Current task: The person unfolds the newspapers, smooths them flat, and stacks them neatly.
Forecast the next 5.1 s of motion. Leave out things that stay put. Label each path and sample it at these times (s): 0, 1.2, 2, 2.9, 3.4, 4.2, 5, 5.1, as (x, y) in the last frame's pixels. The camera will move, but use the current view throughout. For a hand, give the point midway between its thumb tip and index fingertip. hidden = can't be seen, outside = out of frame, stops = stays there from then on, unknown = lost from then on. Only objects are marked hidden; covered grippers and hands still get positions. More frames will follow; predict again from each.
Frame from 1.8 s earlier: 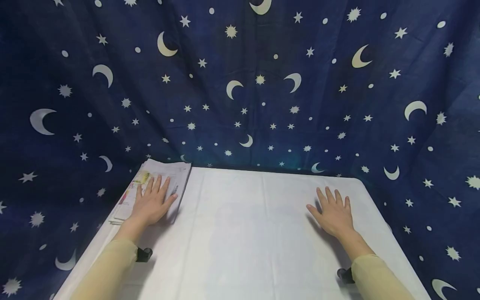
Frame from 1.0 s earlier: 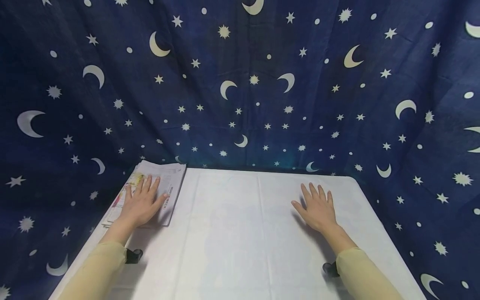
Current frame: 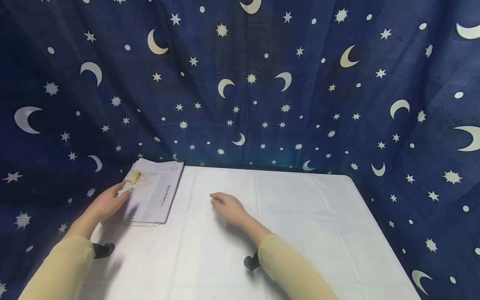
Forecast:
newspaper with yellow-green picture: (149, 190) (154, 189) (157, 191) (179, 183) (204, 181) (236, 180) (273, 204) (276, 207)
left hand: (127, 187) (123, 203) (133, 207) (159, 198) (182, 196) (214, 196) (251, 223) (253, 226)
right hand: (211, 199) (185, 209) (185, 212) (203, 201) (223, 190) (257, 188) (297, 210) (300, 212)

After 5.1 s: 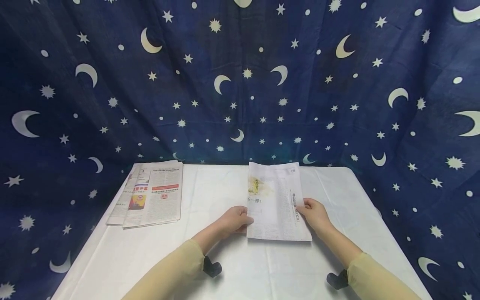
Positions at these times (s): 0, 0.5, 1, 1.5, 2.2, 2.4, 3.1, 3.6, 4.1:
left hand: (254, 222) (256, 221) (256, 224) (254, 222) (253, 218) (263, 222) (275, 238) (276, 224) (275, 221)
right hand: (301, 206) (302, 208) (302, 208) (300, 209) (303, 206) (307, 204) (305, 217) (295, 208) (299, 209)

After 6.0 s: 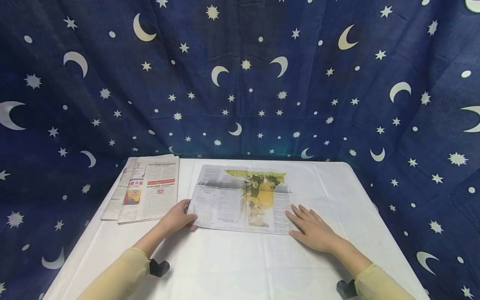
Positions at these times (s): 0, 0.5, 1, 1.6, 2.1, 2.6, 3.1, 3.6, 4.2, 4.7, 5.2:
newspaper with yellow-green picture: (244, 197) (244, 197) (244, 197) (246, 195) (249, 188) (251, 184) (250, 184) (251, 184) (252, 183) (253, 180) (254, 179)
left hand: (193, 211) (194, 212) (199, 213) (215, 217) (221, 208) (220, 200) (210, 189) stops

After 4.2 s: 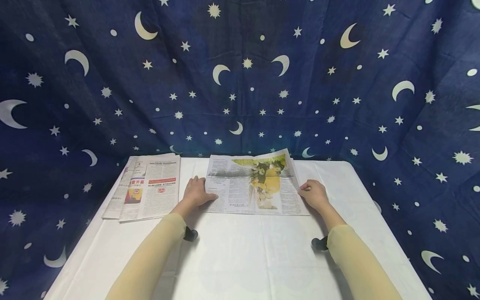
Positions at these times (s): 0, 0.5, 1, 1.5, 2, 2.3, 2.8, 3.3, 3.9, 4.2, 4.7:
newspaper with yellow-green picture: (253, 182) (254, 179) (255, 178) (255, 180) (255, 184) (255, 187) (256, 185) (258, 174) (260, 179) (261, 183) (258, 195)
left hand: (210, 188) (211, 188) (211, 186) (213, 196) (211, 198) (213, 203) (207, 211) (211, 205) (208, 208) stops
right hand: (303, 192) (304, 189) (305, 188) (304, 189) (303, 206) (303, 217) (306, 222) (303, 211) (307, 212) (308, 210) (311, 209)

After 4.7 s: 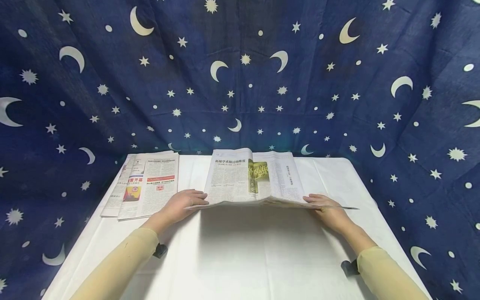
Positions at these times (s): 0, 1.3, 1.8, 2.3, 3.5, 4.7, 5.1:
newspaper with yellow-green picture: (257, 192) (255, 214) (255, 214) hidden (252, 214) stops
left hand: (204, 205) (205, 208) (218, 216) unknown
right hand: (310, 206) (311, 207) (291, 216) unknown

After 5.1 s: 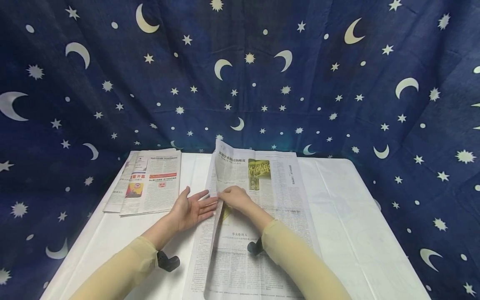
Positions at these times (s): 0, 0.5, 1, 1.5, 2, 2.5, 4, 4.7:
newspaper with yellow-green picture: (253, 213) (252, 213) (251, 213) (251, 214) (247, 214) (247, 214) (266, 213) (276, 213)
left hand: (199, 190) (193, 191) (208, 196) (212, 194) (206, 189) (200, 193) (184, 194) (181, 195)
right hand: (220, 197) (224, 197) (225, 197) (228, 195) (241, 184) (268, 181) (349, 193) (373, 201)

